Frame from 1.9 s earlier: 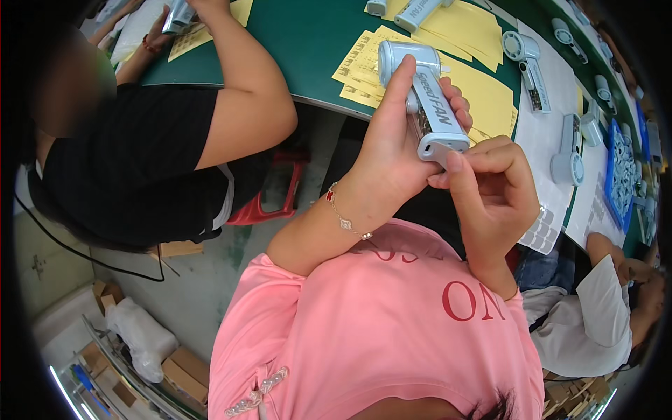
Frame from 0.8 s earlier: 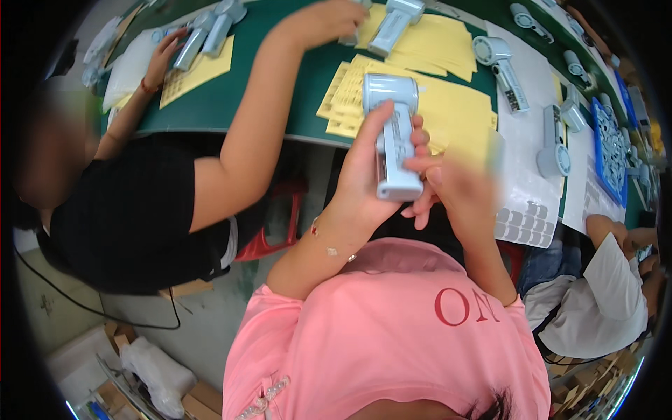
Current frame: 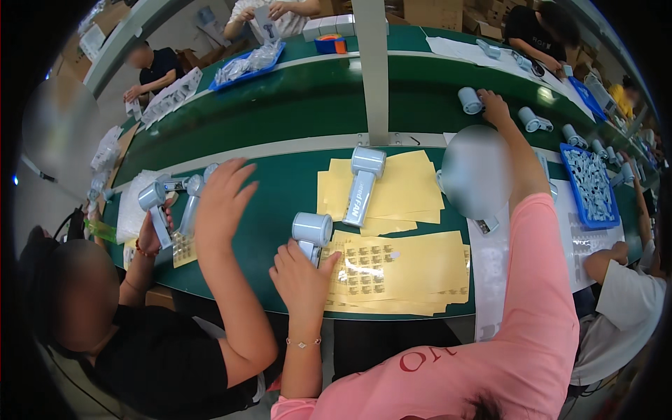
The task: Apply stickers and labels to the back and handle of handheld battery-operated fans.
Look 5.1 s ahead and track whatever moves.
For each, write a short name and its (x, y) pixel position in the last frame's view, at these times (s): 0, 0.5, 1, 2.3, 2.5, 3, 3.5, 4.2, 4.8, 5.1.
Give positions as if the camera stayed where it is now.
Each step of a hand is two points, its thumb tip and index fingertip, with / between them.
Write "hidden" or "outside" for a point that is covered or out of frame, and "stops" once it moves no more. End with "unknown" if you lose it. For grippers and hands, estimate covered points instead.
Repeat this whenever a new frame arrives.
light blue handheld fan: (310, 239) (314, 273) stops
light blue handheld fan: (474, 101) (477, 178) (422, 268) (424, 285) (409, 296) (398, 310) (404, 310) stops
grey base sticker: hidden hidden hidden hidden (539, 316) (427, 352) (423, 349) stops
left hand: (331, 256)/(292, 242) (460, 274)/(446, 231) (411, 255)/(433, 259) (412, 271)/(428, 256) (396, 272)/(416, 264) (392, 282)/(410, 274) (403, 287)/(418, 276) stops
right hand: (482, 114)/(478, 95) (458, 180)/(474, 160) (527, 285)/(526, 278) (536, 304)/(538, 301) (538, 319)/(545, 312) (436, 353)/(439, 346) (432, 350)/(434, 346) (429, 351)/(432, 346) stops

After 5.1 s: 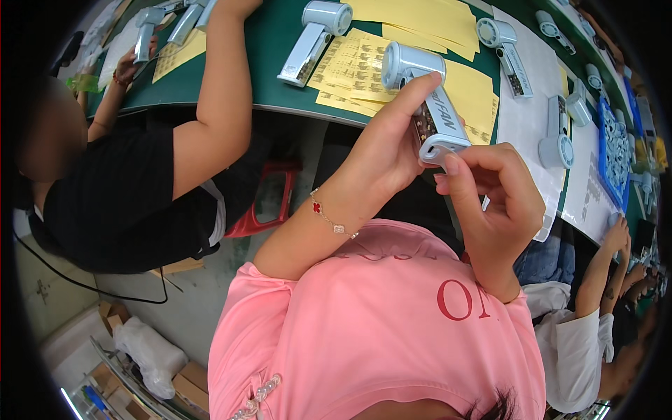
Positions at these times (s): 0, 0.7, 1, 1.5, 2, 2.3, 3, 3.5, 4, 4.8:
light blue handheld fan: (427, 100) (409, 100) (428, 108) (362, 63) (334, 49) (330, 46) (398, 40) (395, 42) (397, 39) (401, 49)
light blue handheld fan: (552, 30) (552, 30) (552, 30) (552, 30) (538, 26) (543, 73) stops
grey base sticker: (442, 155) (436, 165) (430, 184) hidden hidden hidden hidden hidden hidden hidden
clear printed label: hidden hidden hidden hidden hidden hidden hidden hidden (414, 108) (398, 124)
left hand: (430, 72)/(445, 80) (411, 79)/(423, 79) (412, 80)/(460, 106) (373, 58)/(381, 61) (296, 35)/(364, 49) (298, 29)/(363, 41) (408, 45)/(384, 62) (408, 47)/(381, 64) (409, 45)/(381, 62) (373, 15)/(430, 50)
right hand: (446, 162)/(457, 158) (453, 155)/(529, 111) (423, 200)/(434, 144) (521, 7)/outside (534, 35)/(551, 37) (541, 74)/(556, 86) (426, 88)/(429, 86) (422, 77)/(429, 77) (429, 106)/(435, 103) (416, 113)/(415, 114)

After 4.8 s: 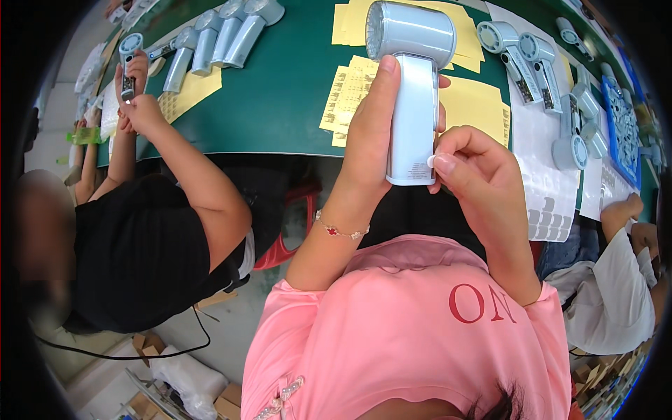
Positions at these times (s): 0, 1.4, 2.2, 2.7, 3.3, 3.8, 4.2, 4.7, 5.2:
light blue handheld fan: (414, 86) (368, 79) (299, 59) stops
light blue handheld fan: (571, 36) (571, 36) (555, 5) (354, 68) (393, 69) (396, 69) (397, 65) (405, 56) (385, 63)
clear printed label: (421, 170) (372, 164) hidden hidden hidden hidden hidden hidden hidden
left hand: (379, 53)/(441, 78) (328, 53)/(388, 64) (430, 87)/(402, 36) (339, 59)/(373, 70) (400, 64)/(374, 82) (404, 66)/(374, 82) (407, 61)/(373, 77) (415, 49)/(384, 66) (357, 28)/(405, 52)
right hand: (438, 158)/(436, 157) (499, 126)/(486, 122) unknown

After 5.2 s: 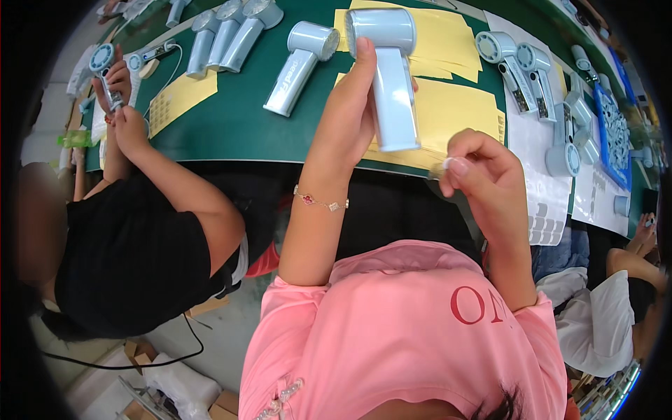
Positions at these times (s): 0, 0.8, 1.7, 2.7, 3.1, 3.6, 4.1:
light blue handheld fan: (390, 73) (407, 111) (406, 123) (367, 91) (374, 88) (403, 96) (452, 126)
clear printed label: (436, 172) (412, 184) (404, 190) hidden hidden (379, 165) hidden
left hand: (361, 37)/(406, 62) (383, 61)/(424, 90) (375, 62)/(421, 99) (384, 83)/(363, 94) (386, 85)/(362, 95) (341, 61)/(393, 78) (420, 83)/(448, 103)
right hand: (450, 160)/(450, 157) (431, 177)/(431, 170) (422, 183)/(430, 179) (413, 113)/(418, 115) (411, 114)/(419, 106) (547, 211)/(552, 197) (538, 209)/(543, 199)

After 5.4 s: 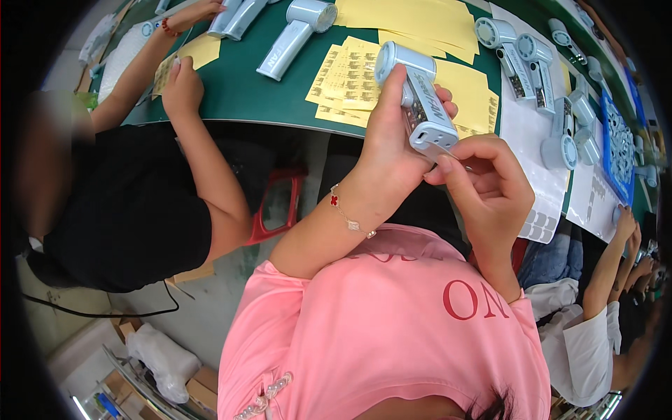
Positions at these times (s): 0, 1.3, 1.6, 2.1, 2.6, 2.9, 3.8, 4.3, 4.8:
light blue handheld fan: hidden (415, 103) (416, 107) (412, 101) (370, 17) (375, 11) (357, 18) stops
light blue handheld fan: (565, 39) (565, 39) (565, 39) (565, 39) (545, 27) (552, 14) (435, 85) (438, 103) (428, 76)
grey base sticker: (436, 153) (433, 155) (433, 156) (413, 158) hidden hidden hidden hidden hidden
right hand: (442, 162)/(453, 150) (445, 160)/(452, 157) (443, 160)/(452, 159) (436, 144)/(450, 109) (552, 43)/(548, 17) (545, 21)/(556, 14) (503, 208)/(508, 194) (502, 208)/(508, 196) (501, 211)/(508, 200)

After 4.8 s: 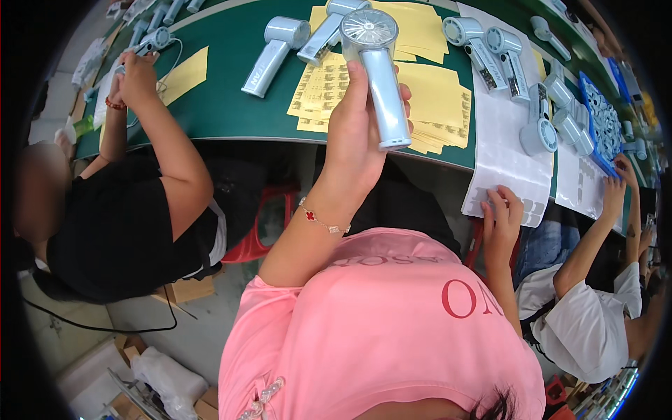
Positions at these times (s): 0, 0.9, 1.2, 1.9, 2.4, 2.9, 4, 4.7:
light blue handheld fan: (379, 73) (362, 100) (353, 98) (350, 109) (341, 111) (339, 112) (334, 115) (309, 106)
grey base sticker: hidden hidden (486, 198) (406, 161) (401, 161) (403, 159) (398, 158) (391, 171)
left hand: (351, 60)/(398, 72) (358, 71)/(387, 69) (349, 68)/(380, 65) (358, 74)/(389, 79) (363, 73)/(392, 78) (362, 73)/(390, 76) (360, 82)/(387, 85) (335, 85)/(384, 88)
right hand: (488, 204)/(493, 191) (489, 202)/(493, 196) (490, 206)/(496, 201) (416, 169)/(426, 151) (407, 166)/(417, 150) (408, 167)/(416, 149) (402, 162)/(415, 155) (379, 164)/(379, 125)

